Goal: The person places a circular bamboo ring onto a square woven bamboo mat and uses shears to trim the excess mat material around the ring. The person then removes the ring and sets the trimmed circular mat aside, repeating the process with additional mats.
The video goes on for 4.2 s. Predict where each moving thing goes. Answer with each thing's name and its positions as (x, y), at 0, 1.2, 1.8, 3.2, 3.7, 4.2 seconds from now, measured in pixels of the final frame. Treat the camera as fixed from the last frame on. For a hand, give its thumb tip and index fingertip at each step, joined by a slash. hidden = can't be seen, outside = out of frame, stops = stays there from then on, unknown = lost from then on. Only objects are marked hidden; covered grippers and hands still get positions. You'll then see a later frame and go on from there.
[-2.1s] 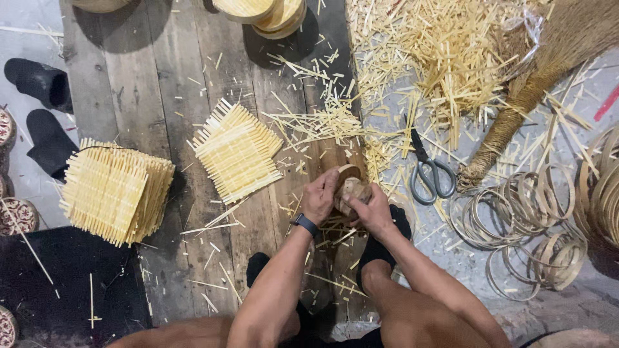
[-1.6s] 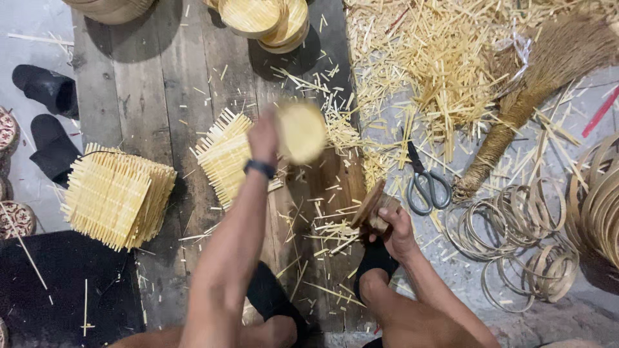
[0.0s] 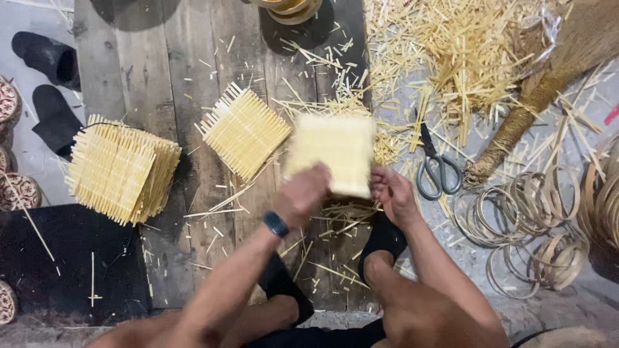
woven bamboo mat: (332, 155) (362, 170) stops
thin bamboo ring: hidden (556, 194) (480, 203) (337, 187) (350, 209) (358, 171)
left hand: (307, 187)/(316, 175) (291, 162)/(279, 152) (341, 147)/(343, 146) (275, 154)/(296, 162) (321, 158)/(321, 178) (326, 150)/(325, 155)
right hand: (384, 176)/(372, 175) (535, 180)/(540, 181) (478, 213)/(468, 208) (415, 163)/(386, 165) (391, 170)/(392, 201) (392, 164)/(389, 168)

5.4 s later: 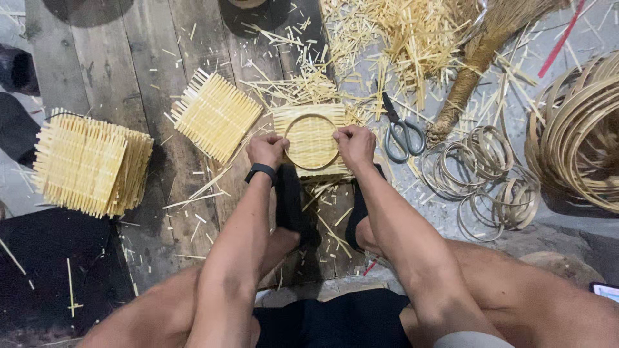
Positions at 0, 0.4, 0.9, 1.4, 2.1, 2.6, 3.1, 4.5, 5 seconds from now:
large metal shears: (399, 129) (399, 129) (399, 129) (399, 129) (399, 129) (399, 129) (399, 129) (371, 143) (371, 140)
woven bamboo mat: (311, 140) (311, 140) (311, 140) (318, 140) (315, 143) (313, 135) (317, 130) (326, 123) (329, 125)
left hand: (285, 141)/(280, 140) (286, 143)/(282, 139) (287, 140)/(283, 136) (313, 117)/(311, 115) (311, 118)/(310, 120) (309, 132)/(303, 122) (314, 171)/(302, 155) (332, 159)/(317, 129) (325, 159)/(314, 132)
right hand: (337, 134)/(340, 131) (336, 137)/(340, 134) (334, 132)/(342, 132) (310, 170)/(312, 180) (333, 132)/(337, 138) (373, 111)/(382, 116) (404, 151)/(411, 144) (382, 155)/(390, 146) (376, 154)/(390, 141)

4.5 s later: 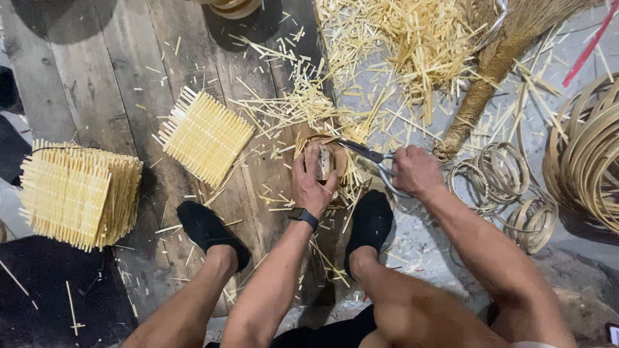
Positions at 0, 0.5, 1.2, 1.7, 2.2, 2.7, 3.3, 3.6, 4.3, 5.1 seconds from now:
large metal shears: (377, 159) (377, 155) (378, 156) (383, 157) (378, 154) (375, 155) (373, 150) (372, 149) (400, 129) (403, 140)
thin bamboo ring: (322, 162) (323, 164) (327, 162) (328, 163) (329, 162) (330, 164) (325, 162) (326, 162) (326, 169) (328, 175)
left hand: (334, 175)/(317, 145) (327, 173)/(314, 147) (341, 170)/(315, 148) (345, 179)/(334, 149) (341, 179)/(326, 148) (326, 184)/(340, 154) (334, 182)/(340, 162) (336, 180)/(339, 168) (311, 148)/(310, 147) (305, 181)/(310, 178)
right hand: (391, 167)/(401, 157) (385, 166)/(401, 152) (388, 164)/(402, 155) (394, 161)/(405, 151) (388, 165)/(403, 149) (385, 164)/(400, 152) (390, 158)/(399, 146) (381, 163)/(397, 147) (384, 159)/(398, 142) (353, 180)/(354, 184)

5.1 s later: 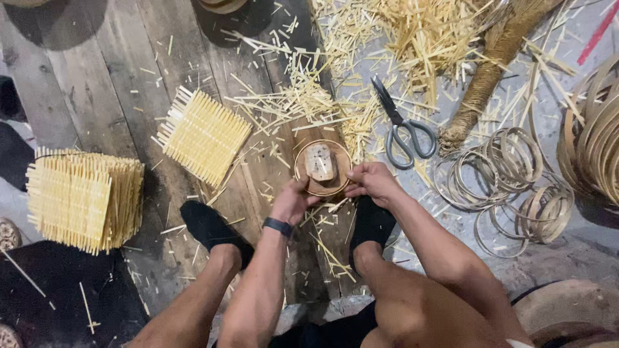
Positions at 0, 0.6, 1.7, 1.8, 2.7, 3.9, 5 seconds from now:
round wooden mold with handle: (321, 165) (334, 168) (346, 183) (338, 182) (304, 165) hidden hidden
woven bamboo mat: hidden (320, 156) outside stops
thin bamboo ring: (323, 168) (323, 160) outside stops
woven bamboo mat: (204, 136) (204, 136) (204, 136) (204, 136) (191, 125) (307, 160) (312, 180)
left hand: (301, 175)/(307, 172) (310, 168)/(306, 156) (258, 91)/(259, 87) (293, 133)/(297, 142) (208, 159)/(197, 145) (279, 170)/(273, 165) (357, 146)/(375, 144)
right hand: (349, 172)/(350, 176) (333, 174)/(342, 166) (351, 186)/(346, 175) (347, 184)/(338, 173) (339, 174)/(335, 177) (339, 159)/(343, 153) (409, 246)/(409, 234)

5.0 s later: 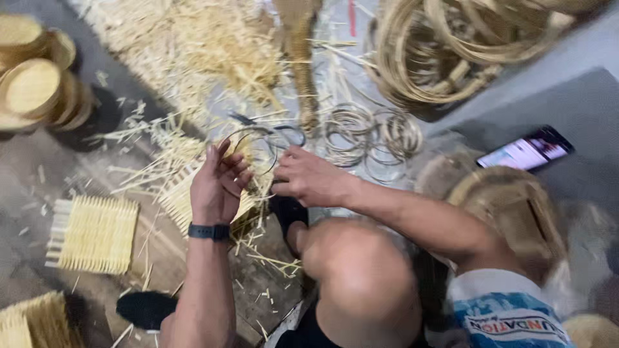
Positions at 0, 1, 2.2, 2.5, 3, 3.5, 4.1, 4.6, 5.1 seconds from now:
thin bamboo ring: (250, 152) (207, 229) (178, 226) (198, 208) (208, 211) (205, 191) (217, 194) (219, 194) (222, 194)
left hand: (210, 151)/(230, 147) (146, 179)/(170, 179) (110, 212)/(122, 225) (135, 198)/(143, 215) (161, 193)/(172, 210) (173, 204)/(171, 202) (194, 206)/(190, 203) (199, 208)/(193, 207) (201, 208)/(194, 208)
right hand: (290, 199)/(282, 190) (162, 212)/(162, 200) (183, 174)/(201, 188) (192, 155)/(218, 168) (196, 164)/(220, 175) (221, 177)/(226, 171) (233, 177)/(237, 171) (234, 178)/(238, 172) (240, 179)/(243, 174)

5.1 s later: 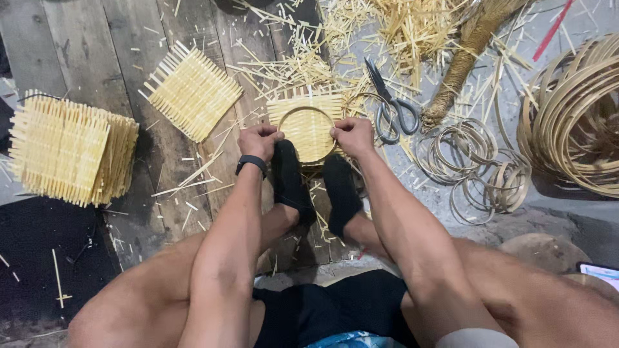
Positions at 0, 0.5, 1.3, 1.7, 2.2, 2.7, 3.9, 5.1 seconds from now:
round wooden mold with handle: hidden hidden hidden hidden (309, 117) (311, 121) (323, 112) (328, 117)
large metal shears: (391, 104) (391, 104) (391, 104) (391, 104) (391, 104) (391, 104) (382, 134) (364, 117)
woven bamboo mat: (307, 127) (307, 127) (314, 121) (310, 119) (323, 114) (331, 106) (337, 88) (332, 89)
thin bamboo ring: (307, 134) (309, 134) (311, 130) (307, 128) (310, 121) (312, 121) (323, 111) (326, 118)
thin bamboo ring: (368, 116) (368, 116) (368, 116) (368, 116) (398, 123) (454, 138) hidden hidden
left hand: (280, 135)/(274, 131) (294, 115)/(288, 107) (304, 100)/(302, 101) (301, 98)/(299, 101) (309, 141)/(318, 129) (326, 129)/(297, 106) (332, 129)/(319, 99) (331, 130)/(321, 101)
right hand: (332, 131)/(336, 127) (315, 139)/(318, 155) (327, 108)/(333, 114) (323, 105)/(331, 116) (403, 137)/(407, 125) (441, 134)/(450, 128) (384, 146)/(394, 135) (372, 128)/(386, 116)

